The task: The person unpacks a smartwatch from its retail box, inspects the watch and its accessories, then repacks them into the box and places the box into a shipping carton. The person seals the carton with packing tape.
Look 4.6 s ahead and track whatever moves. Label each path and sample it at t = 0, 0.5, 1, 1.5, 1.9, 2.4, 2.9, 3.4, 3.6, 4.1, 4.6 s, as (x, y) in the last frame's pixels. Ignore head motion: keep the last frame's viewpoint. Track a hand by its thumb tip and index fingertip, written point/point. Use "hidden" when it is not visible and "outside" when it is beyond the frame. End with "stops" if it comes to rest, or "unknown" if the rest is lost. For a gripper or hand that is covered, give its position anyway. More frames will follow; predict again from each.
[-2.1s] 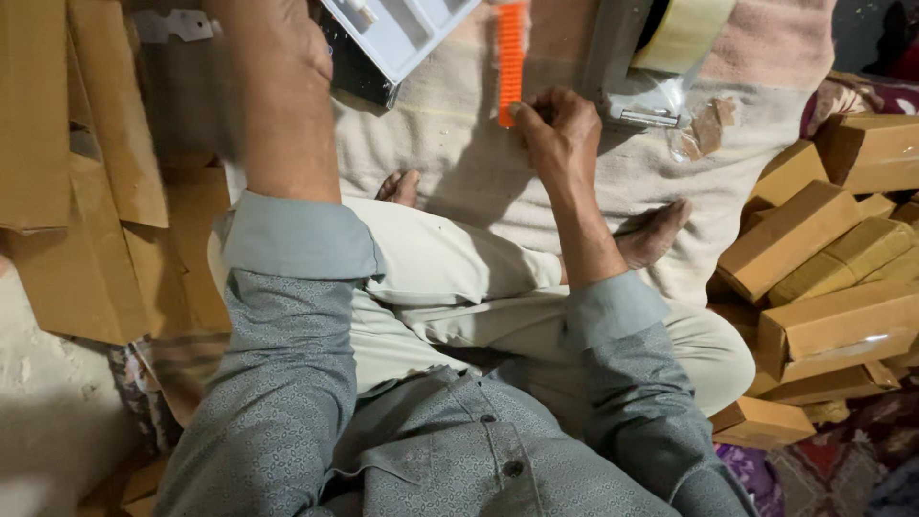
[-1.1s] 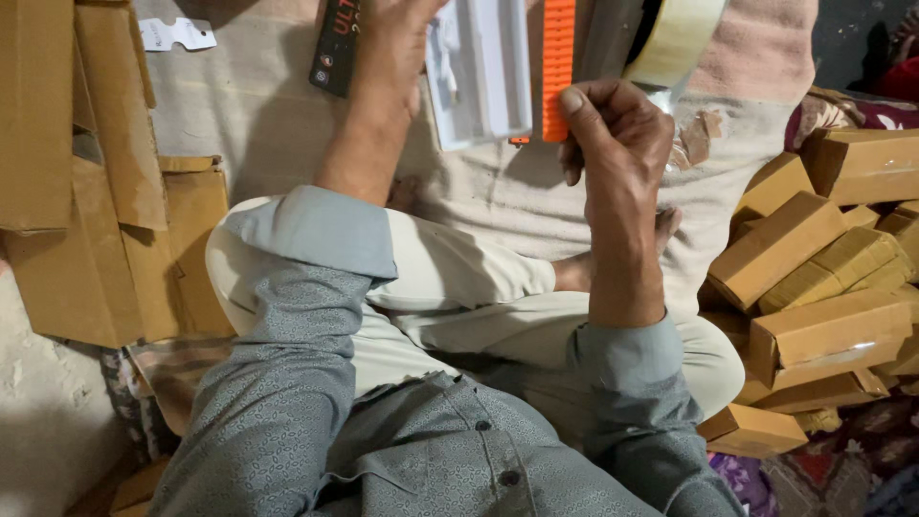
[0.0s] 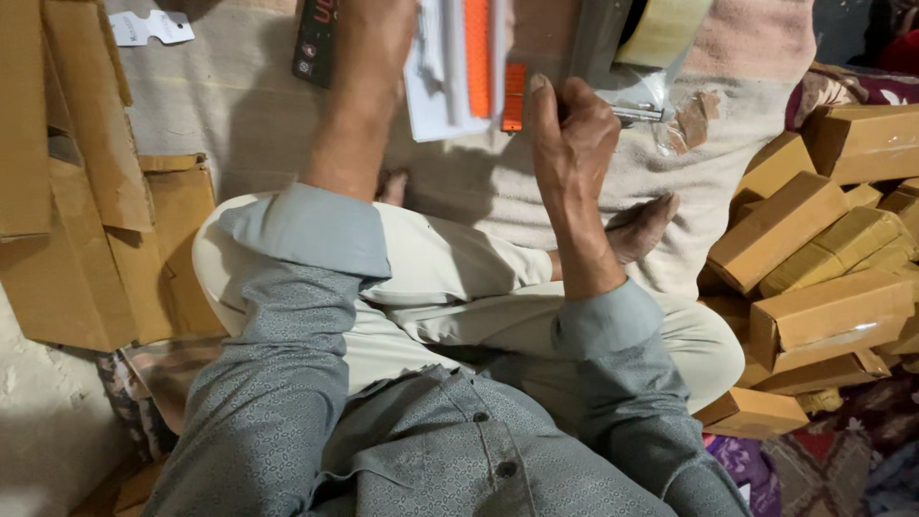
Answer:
white plastic watch tray: hidden hidden hidden (502, 79) (502, 77) (496, 75) (526, 57) (526, 63) (542, 68) hidden hidden
short orange watch strap: (513, 98) (503, 88) (524, 73) (520, 75) (517, 80) (505, 87) (530, 79) (586, 61) (586, 62) hidden hidden
black smartwatch retail box: (319, 36) (319, 36) (319, 36) (319, 36) (319, 36) (319, 36) (354, 11) (464, 63) (498, 61) (544, 50) (499, 9)
right hand: (537, 87)/(551, 125) (508, 107)/(529, 102) (552, 80)/(552, 82) (543, 92)/(546, 90) (534, 99)/(540, 101) (528, 94)/(541, 96) (551, 78)/(553, 87) (553, 77)/(554, 88) (548, 82)/(548, 92) (538, 84)/(524, 91) (501, 114)/(493, 85)

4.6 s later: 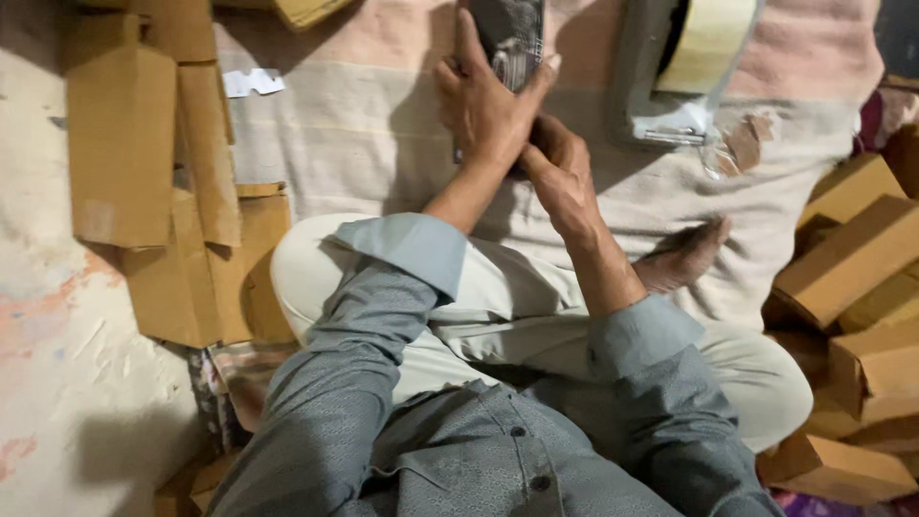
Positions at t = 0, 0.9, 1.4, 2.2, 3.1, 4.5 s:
black smartwatch retail box: (505, 60) (516, 68) (633, 59) (572, 153) (529, 113) (517, 95)
brown cardboard shipping carton: hidden hidden outside (488, 66) (526, 89) (521, 93)
left hand: (547, 67)/(459, 10) outside outside (458, 84)/(433, 10) (456, 117)/(461, 47) (480, 129)/(492, 112)
right hand: (523, 147)/(515, 123) (536, 128)/(542, 121) (620, 174)/(625, 148) (663, 192)/(639, 189) (591, 145)/(576, 147) (500, 199)/(520, 178)

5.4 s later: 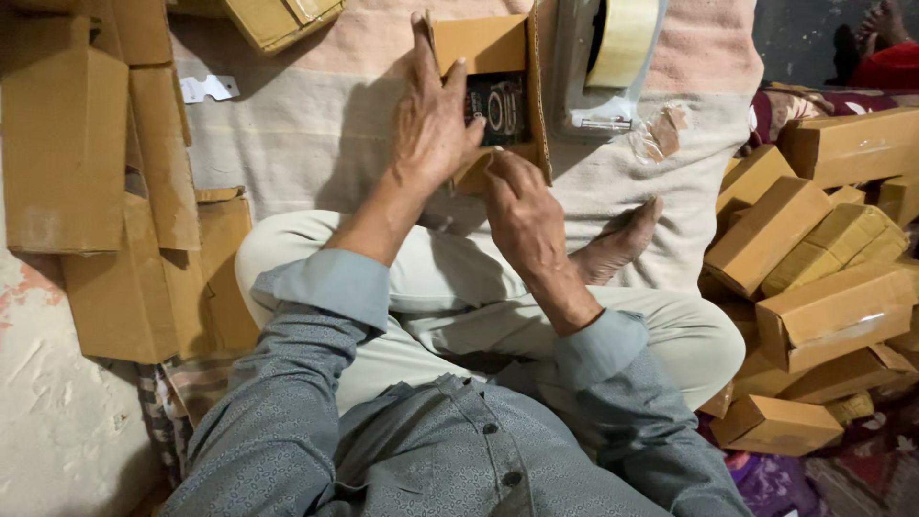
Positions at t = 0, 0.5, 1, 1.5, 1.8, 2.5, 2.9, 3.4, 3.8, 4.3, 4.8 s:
strip of clear packing tape: hidden hidden hidden hidden hidden hidden (605, 111) (618, 126) (609, 132) (592, 155) (611, 145)
left hand: (476, 124)/(455, 58) (486, 101)/(451, 25) (501, 104)/(482, 41) (548, 152)/(502, 72) (552, 164)/(512, 85) (579, 143)/(518, 62) (585, 122)/(527, 46) (564, 147)/(515, 60) (581, 138)/(519, 59) (559, 141)/(525, 61) (569, 138)/(520, 66)
right hand: (491, 188)/(486, 162) (540, 173)/(568, 121) (514, 173)/(537, 128) (516, 210)/(546, 156) (524, 204)/(558, 152) (618, 101)/(637, 110) (610, 103)/(619, 116) (614, 151)/(607, 171) (605, 161)/(607, 160) (579, 175)/(579, 188) (612, 166)/(626, 159)

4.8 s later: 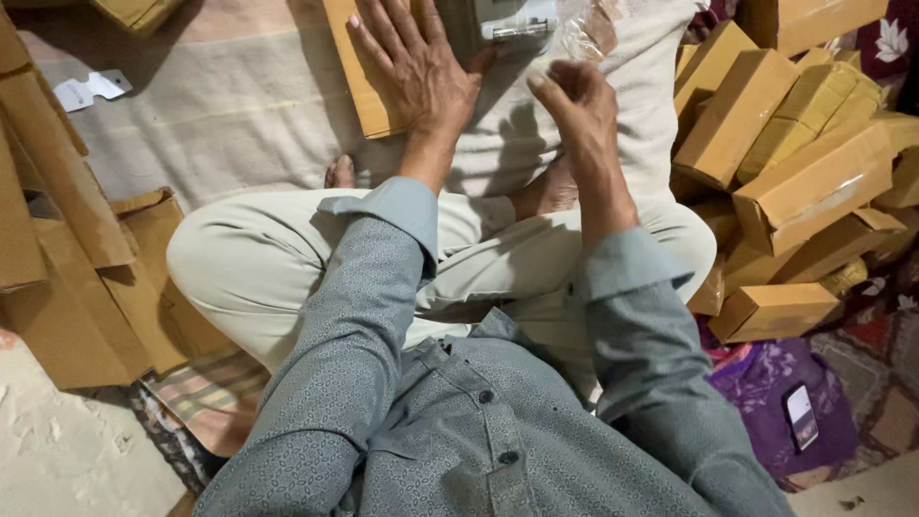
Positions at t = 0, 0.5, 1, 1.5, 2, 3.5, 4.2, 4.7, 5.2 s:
brown cardboard shipping carton: (385, 46) (384, 55) (378, 55) (386, 34) (405, 30) (404, 36) (400, 42) (407, 45) (404, 67)
strip of clear packing tape: (534, 57) (523, 87) (512, 129) (373, 42) (385, 26) (393, 38) (389, 56) (377, 55) (354, 83)
left hand: (491, 60)/outside (488, 58)/outside (474, 52)/outside (366, 66)/(337, 6) (361, 65)/outside outside outside outside unknown
right hand: (538, 81)/(555, 70) (523, 59)/(529, 78) (519, 95)/(518, 110) (374, 15)/(385, 41) (384, 9)/(399, 29) (377, 15)/(398, 37) (397, 81)/(420, 97) (385, 80)/(373, 79) (404, 82)/(383, 81)

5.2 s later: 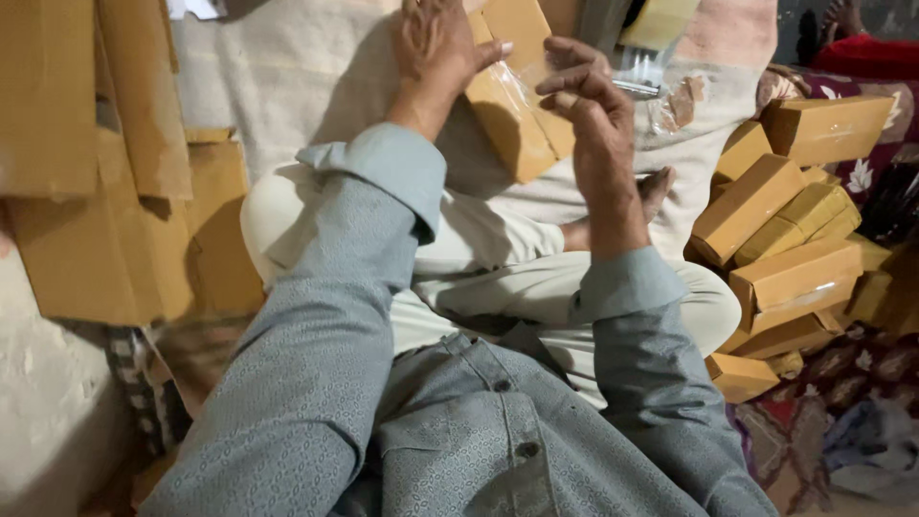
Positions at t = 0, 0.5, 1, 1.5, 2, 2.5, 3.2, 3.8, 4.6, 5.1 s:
brown cardboard shipping carton: (515, 80) (511, 99) (510, 103) (511, 104) (503, 113) (510, 122) (523, 117) (541, 104) (473, 36) (472, 42)
strip of clear packing tape: (517, 86) (510, 106) (506, 102) (506, 102) (495, 108) (498, 107) (506, 116) hidden hidden hidden
right hand: (567, 102)/(549, 94) (537, 107)/(526, 106) (509, 79)/(507, 95) (503, 78)/(504, 95) (495, 78)/(505, 96) (511, 58)/(526, 99) (535, 115)/(536, 139) (476, 149)/(512, 86) (441, 18)/outside outside

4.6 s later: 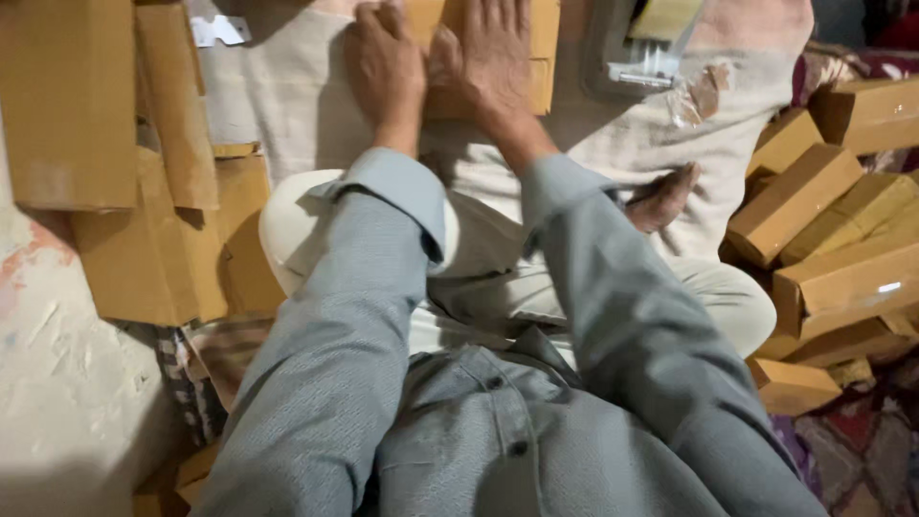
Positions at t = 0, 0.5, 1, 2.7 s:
brown cardboard shipping carton: (474, 50) (474, 55) (484, 64) (476, 79)
left hand: (402, 5)/(382, 21) outside/(377, 25) (400, 1)/(387, 35) (491, 26)/outside
right hand: (440, 36)/outside (423, 15)/outside (502, 31)/outside (504, 31)/(521, 18)

